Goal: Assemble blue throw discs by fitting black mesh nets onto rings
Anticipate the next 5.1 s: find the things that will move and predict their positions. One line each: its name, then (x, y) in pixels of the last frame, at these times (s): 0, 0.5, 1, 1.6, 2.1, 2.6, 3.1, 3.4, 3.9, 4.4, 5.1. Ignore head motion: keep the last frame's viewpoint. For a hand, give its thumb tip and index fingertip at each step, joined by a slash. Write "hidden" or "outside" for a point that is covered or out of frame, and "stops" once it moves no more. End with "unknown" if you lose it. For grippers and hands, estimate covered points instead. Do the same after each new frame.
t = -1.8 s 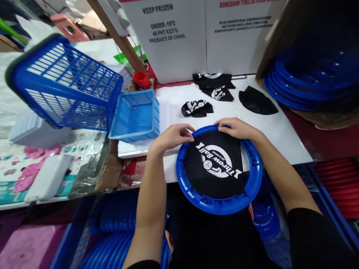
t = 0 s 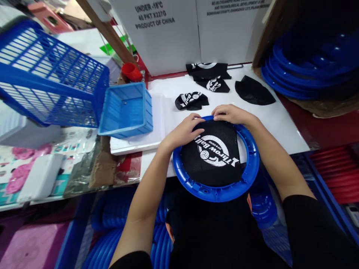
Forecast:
blue plastic ring with pegs: (216, 158) (217, 161) (220, 163) (220, 162) (219, 162) (218, 162) (219, 161) (219, 161) (217, 160) (215, 155) (220, 151)
black Throw Ball mesh net: (213, 152) (213, 155) (215, 157) (215, 156) (215, 155) (213, 156) (214, 156) (214, 155) (212, 155) (211, 151) (220, 151)
left hand: (203, 130)/(207, 123) (204, 124)/(203, 125) (205, 124)/(204, 127) (205, 124)/(204, 126) (204, 123)/(203, 125) (204, 124)/(202, 125) (204, 122)/(204, 125) (202, 122)/(203, 124) (205, 122)/(206, 124) (200, 123)/(201, 111) (210, 131)/(208, 124)
right hand: (213, 120)/(214, 122) (215, 122)/(216, 123) (218, 123)/(219, 126) (212, 122)/(211, 122) (210, 121)/(213, 124) (210, 121)/(211, 124) (207, 121)/(209, 123) (208, 122)/(212, 124) (210, 122)/(211, 124) (219, 122)/(224, 124) (219, 132)/(220, 127)

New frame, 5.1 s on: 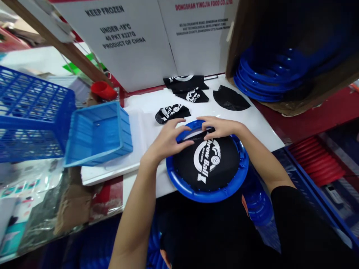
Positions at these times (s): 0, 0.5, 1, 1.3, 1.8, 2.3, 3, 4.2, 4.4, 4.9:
blue plastic ring with pegs: (208, 160) (208, 168) (205, 168) (205, 168) (206, 167) (207, 167) (209, 171) (207, 170) stops
black Throw Ball mesh net: (207, 160) (208, 167) (203, 166) (204, 165) (205, 164) (205, 165) (207, 169) (205, 166) stops
left hand: (194, 142)/(191, 135) (192, 156)/(187, 155) (183, 142)/(184, 142) (182, 140)/(182, 141) (179, 142)/(180, 143) (177, 143)/(180, 142) (182, 143)/(182, 144) (184, 135)/(186, 139) (183, 136)/(186, 139) (183, 138)/(186, 138)
right hand: (204, 140)/(204, 136) (204, 141)/(207, 137) (207, 137)/(212, 136) (206, 131)/(213, 130) (207, 130)/(213, 130) (207, 131)/(213, 131) (205, 133)/(204, 133) (202, 130)/(206, 133) (201, 131)/(206, 134) (204, 132)/(205, 135)

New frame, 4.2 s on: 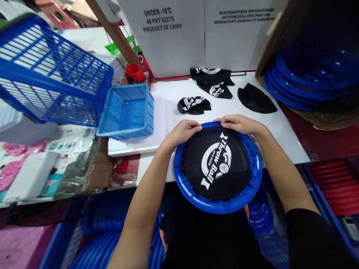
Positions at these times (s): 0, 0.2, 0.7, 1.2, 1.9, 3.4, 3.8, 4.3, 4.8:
blue plastic ring with pegs: (218, 167) (217, 168) (216, 168) (218, 167) (217, 167) (222, 159) (221, 169) (220, 166) (218, 165)
black Throw Ball mesh net: (217, 163) (216, 163) (215, 164) (216, 163) (215, 163) (221, 156) (220, 165) (219, 163) (217, 161)
left hand: (202, 128)/(202, 132) (201, 129)/(202, 132) (200, 131)/(203, 132) (206, 129)/(207, 131) (203, 127)/(203, 130) (196, 118)/(194, 123) (207, 144)/(206, 139) (201, 135)/(200, 136) (201, 129)/(200, 132)
right hand: (220, 127)/(224, 130) (220, 127)/(224, 131) (222, 129)/(221, 133) (216, 129)/(217, 131) (213, 127)/(216, 130) (222, 137)/(225, 133) (219, 135)/(220, 135) (219, 128)/(219, 130) (219, 127)/(217, 130)

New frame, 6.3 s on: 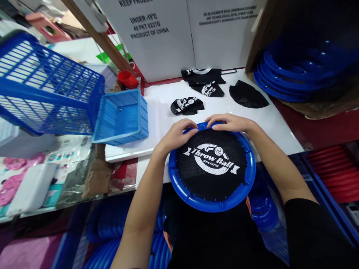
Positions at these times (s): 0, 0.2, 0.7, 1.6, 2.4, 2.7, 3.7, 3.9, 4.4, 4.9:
blue plastic ring with pegs: (211, 166) (212, 167) (213, 170) (214, 171) (215, 169) (214, 169) (212, 172) (207, 162) (209, 156) (210, 155)
black Throw Ball mesh net: (211, 163) (211, 164) (213, 167) (214, 167) (213, 165) (213, 164) (212, 168) (207, 157) (209, 151) (209, 151)
left hand: (197, 130)/(198, 131) (204, 143)/(205, 136) (201, 137)/(204, 136) (199, 133)/(200, 132) (197, 130)/(202, 132) (197, 130)/(204, 132) (202, 134)/(203, 135) (193, 126)/(195, 128) (183, 129)/(188, 126) (191, 194)/(192, 192)
right hand: (211, 129)/(206, 129) (211, 137)/(203, 134) (207, 136)/(207, 137) (204, 128)/(203, 131) (206, 127)/(206, 131) (205, 127)/(207, 130) (210, 123)/(210, 127) (241, 99)/(238, 99) (277, 85)/(274, 81) unknown

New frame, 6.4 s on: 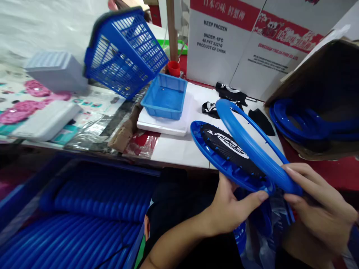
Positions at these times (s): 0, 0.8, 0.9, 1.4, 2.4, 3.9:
blue plastic ring with pegs: (231, 158) (228, 166) (228, 165) (232, 165) (218, 162) (212, 157)
black Throw Ball mesh net: (230, 148) (233, 152) (234, 152) (235, 154) (220, 157) (214, 158)
smooth blue cover ring: (258, 146) (235, 156) (238, 157) (237, 160) (218, 160) (213, 155)
left hand: (270, 196)/(248, 161) (267, 204)/(266, 183) (263, 203)/(262, 178) (268, 207)/(271, 190) (220, 180)/(213, 182) (210, 185)/(203, 175)
right hand: (280, 192)/(289, 169) (276, 202)/(267, 176) (277, 203)/(269, 176) (278, 213)/(271, 181) (224, 201)/(214, 194) (241, 182)/(233, 177)

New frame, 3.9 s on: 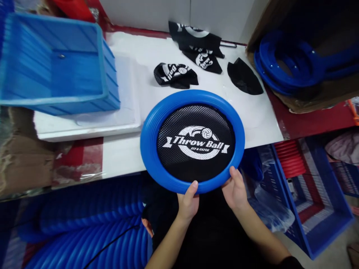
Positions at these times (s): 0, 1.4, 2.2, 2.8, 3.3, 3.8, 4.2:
blue plastic ring with pegs: (193, 143) (196, 152) (197, 156) (214, 176) (211, 197) (208, 204) (208, 201)
black Throw Ball mesh net: (196, 143) (199, 152) (200, 155) (204, 169) (210, 187) (208, 191) (207, 189)
smooth blue cover ring: (193, 141) (196, 150) (197, 154) (210, 171) (211, 201) (208, 208) (208, 204)
left hand: (195, 179)/(188, 166) (189, 188)/(182, 169) (183, 189)/(180, 171) (183, 201)/(178, 187) (181, 217)/(179, 210) (181, 202)/(172, 197) (176, 200)/(174, 194)
right hand: (230, 165)/(222, 157) (242, 158)/(233, 156) (240, 157)/(234, 153) (259, 158)/(260, 144) (250, 215)/(230, 184) (244, 235)/(228, 207) (245, 225)/(232, 204)

